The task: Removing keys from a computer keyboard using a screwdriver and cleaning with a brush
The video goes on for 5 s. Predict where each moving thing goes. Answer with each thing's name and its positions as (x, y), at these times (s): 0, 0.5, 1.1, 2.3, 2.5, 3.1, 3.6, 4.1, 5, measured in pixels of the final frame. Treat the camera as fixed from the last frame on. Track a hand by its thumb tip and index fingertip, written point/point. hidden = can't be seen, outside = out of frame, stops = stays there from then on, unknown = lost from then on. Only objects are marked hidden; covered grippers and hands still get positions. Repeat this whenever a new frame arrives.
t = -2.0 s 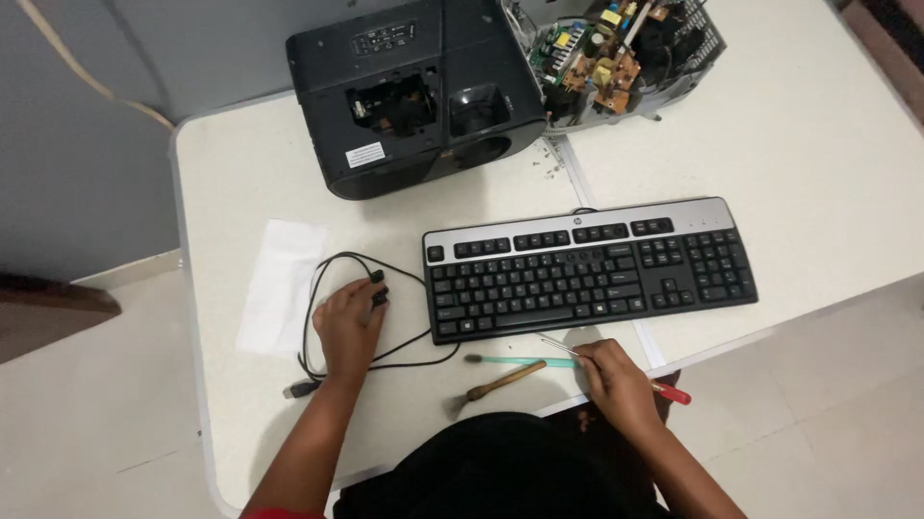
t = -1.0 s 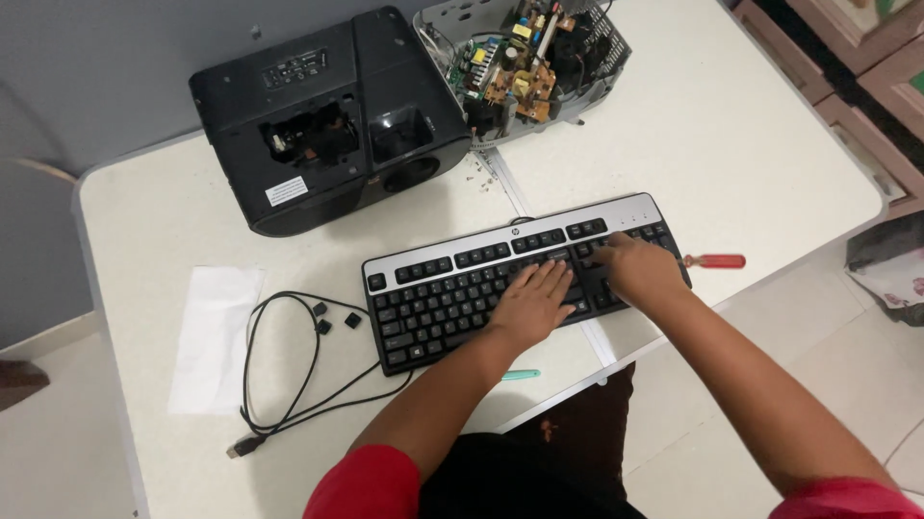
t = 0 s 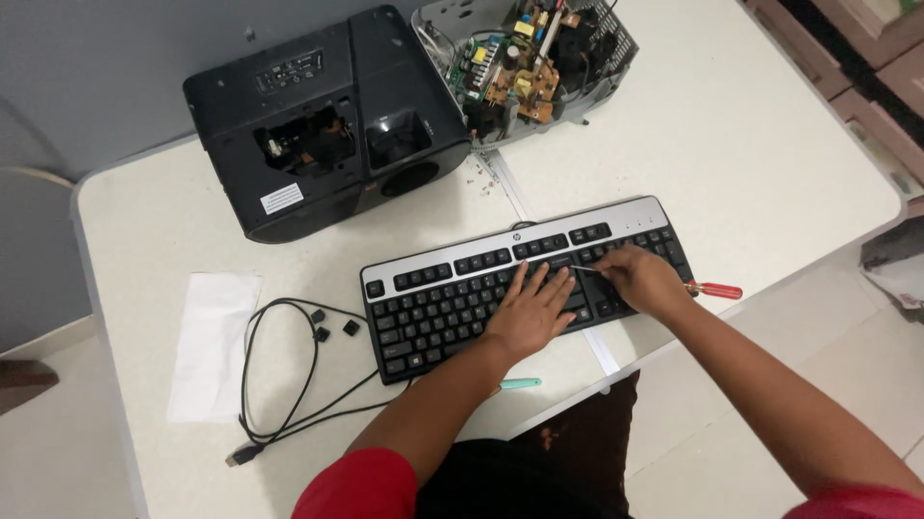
red-handled screwdriver: (658, 281) (654, 293) (623, 308) (538, 360) stops
wooden-handled brush: hidden hidden hidden (445, 425) (451, 419) (618, 275) (603, 253) (601, 251) (558, 270)
wide black keycap: (560, 261) (560, 261) (562, 257) (347, 362) stops
left hand: (574, 318)/(573, 281) (575, 317)/(572, 281) (574, 311)/(575, 270) (376, 395)/(377, 372) (381, 392)/(378, 367) (388, 392)/(376, 361) stops
right hand: (602, 271)/(599, 267) (595, 275)/(592, 270) (585, 280)/(575, 269) (476, 420)/(466, 403) (479, 414)/(476, 400) (653, 291)/(654, 281) (638, 244)/(634, 248) (627, 238)/(627, 240) (562, 268)/(568, 269)

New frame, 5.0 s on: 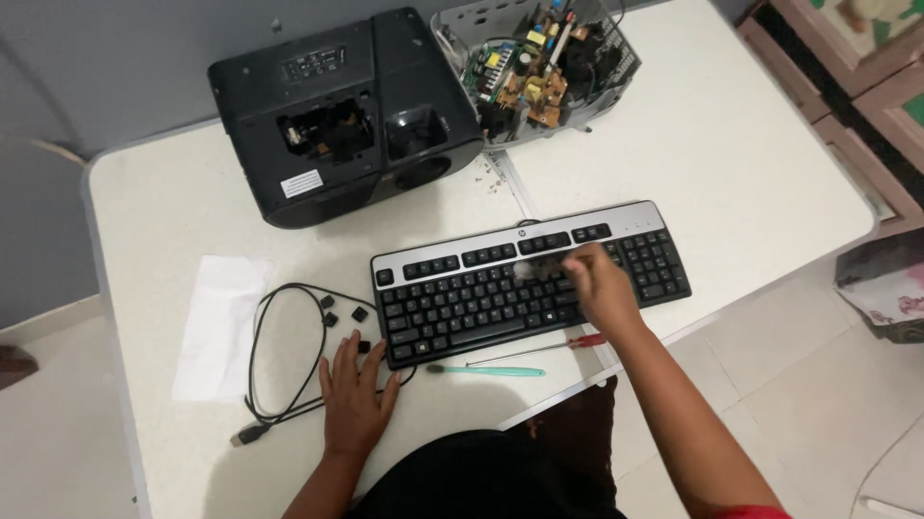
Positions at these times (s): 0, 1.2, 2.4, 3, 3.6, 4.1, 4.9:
wooden-handled brush: (563, 262) (579, 245) (600, 248) (581, 269) (555, 257) (595, 251) (611, 244)
right hand: (568, 260)/(572, 263) (592, 219)/(599, 239) (609, 247)/(611, 248) (587, 274)/(588, 270) (590, 255)/(582, 254) (625, 243)/(620, 247) (643, 222)/(640, 240)

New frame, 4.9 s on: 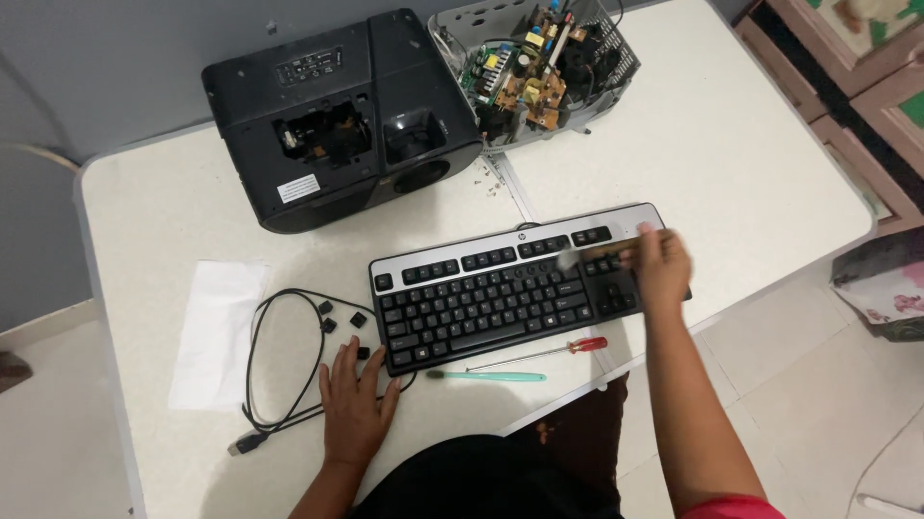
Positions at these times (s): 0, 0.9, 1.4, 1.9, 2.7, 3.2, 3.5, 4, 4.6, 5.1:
red-handled screwdriver: (540, 355) (540, 355) (540, 355) (540, 355) (540, 355) (565, 357) (608, 343) (665, 268) (659, 264) (657, 267)
wooden-handled brush: (611, 248) (603, 251) (610, 254) (566, 282) (449, 427) stops
left hand: (396, 381)/(381, 350) (396, 381)/(381, 351) (392, 384)/(379, 400) (396, 385)/(380, 379) (396, 384)/(392, 355) stops
right hand: (643, 225)/(640, 243) (650, 236)/(638, 245) (644, 237)/(640, 244) (614, 265)/(608, 274) (489, 383)/(493, 371) (563, 363)/(561, 356) (636, 354)/(608, 334) (688, 280)/(647, 263) (676, 276)/(640, 261) (671, 277)/(639, 263)

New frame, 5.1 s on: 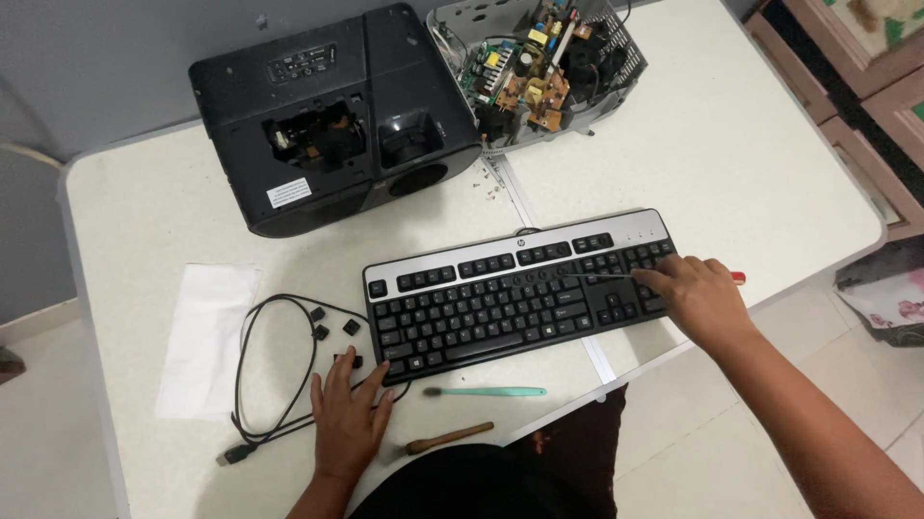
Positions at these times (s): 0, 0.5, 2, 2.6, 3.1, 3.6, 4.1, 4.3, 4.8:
red-handled screwdriver: (658, 277) (571, 349) (517, 380) stops
wooden-handled brush: (442, 438) (442, 438) (614, 269) (608, 256) (598, 272) (555, 276) (582, 272) (592, 263) (603, 266)
left hand: (389, 395)/(383, 364) (389, 392)/(385, 365) (384, 391)/(383, 364) (382, 391)/(383, 364) (383, 391)/(384, 364) (378, 393)/(368, 364) (379, 391)/(367, 363) (380, 391)/(359, 356) (375, 392)/(367, 364)
right hand: (672, 287)/(640, 272) (593, 355)/(580, 347) (640, 274)/(641, 268) (647, 241)/(648, 255) (634, 258)/(632, 260) (560, 270)/(567, 281) (577, 265)/(590, 266) (599, 258)/(608, 265) (609, 273)/(613, 270)

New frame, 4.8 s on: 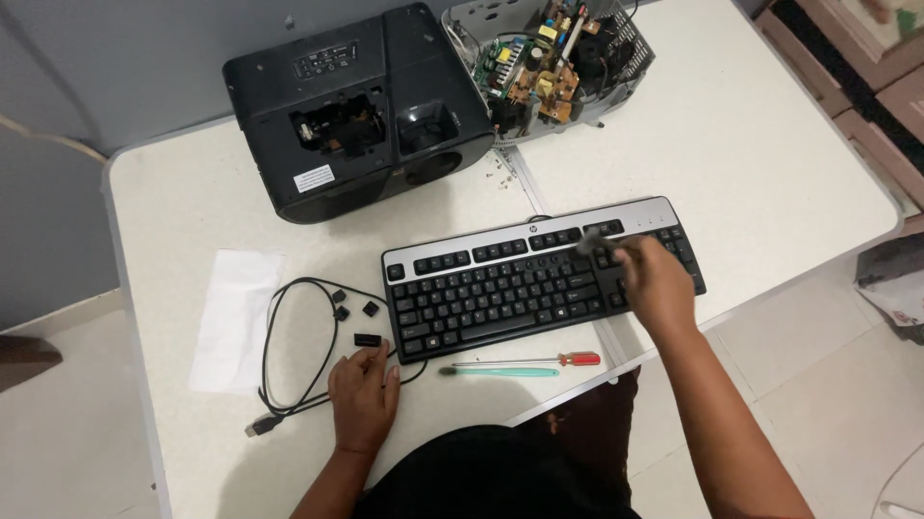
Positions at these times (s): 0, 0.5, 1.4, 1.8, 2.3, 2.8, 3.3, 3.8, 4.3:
wooden-handled brush: (614, 248) (603, 267) (589, 259) (582, 255) (560, 257) (591, 253) (609, 249) (468, 384) (452, 413)
left hand: (393, 370)/(385, 343) (400, 368)/(389, 340) (401, 367)/(388, 340) (401, 367)/(390, 343) (402, 367)/(391, 343) (402, 367)/(392, 344) (402, 367)/(391, 344) (381, 361)/(374, 343) (376, 359)/(366, 336)
right hand: (619, 255)/(623, 252) (609, 274)/(610, 271) (621, 255)/(619, 258) (612, 244)/(611, 253) (566, 257)/(573, 262) (588, 250)/(597, 254) (620, 245)/(623, 250) (503, 387)/(501, 373) (474, 418)/(473, 409)

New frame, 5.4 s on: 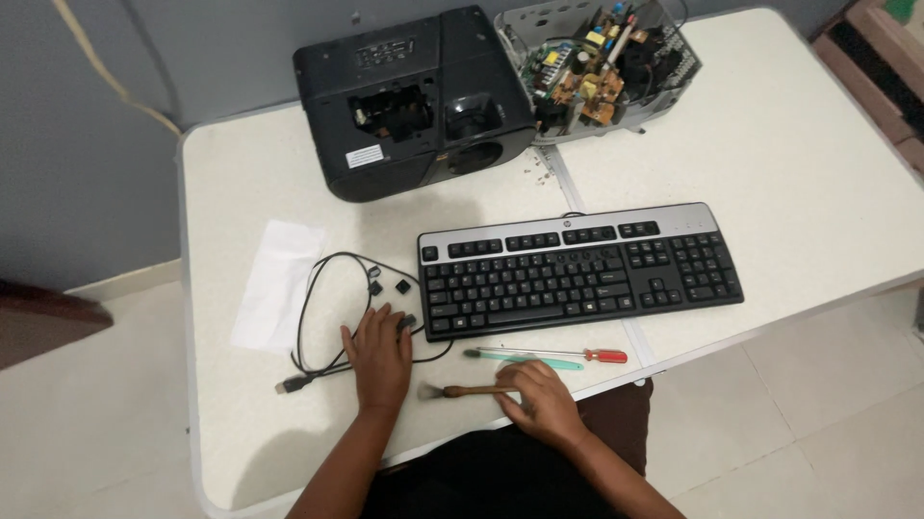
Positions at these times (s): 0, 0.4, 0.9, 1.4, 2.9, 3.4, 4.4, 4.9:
wide black keycap: (406, 320) (402, 324) (402, 329) (401, 330) (391, 305) stops
small black keycap: (374, 271) (374, 271) (374, 271) (374, 271) (373, 271) (374, 273) (488, 337) hidden
left hand: (405, 332)/(401, 317) (402, 334)/(401, 319) (407, 338)/(390, 307) (405, 340)/(387, 307) (380, 279)/(370, 260) (383, 279)/(372, 257) (503, 347)/(493, 324) (481, 342)/(472, 318)
right hand: (495, 396)/(497, 382) (495, 394)/(496, 381) (496, 394)/(497, 384) (497, 397)/(498, 384) (497, 393)/(497, 383) (496, 394)/(497, 385) (534, 358)/(525, 353) (550, 355)/(547, 336)

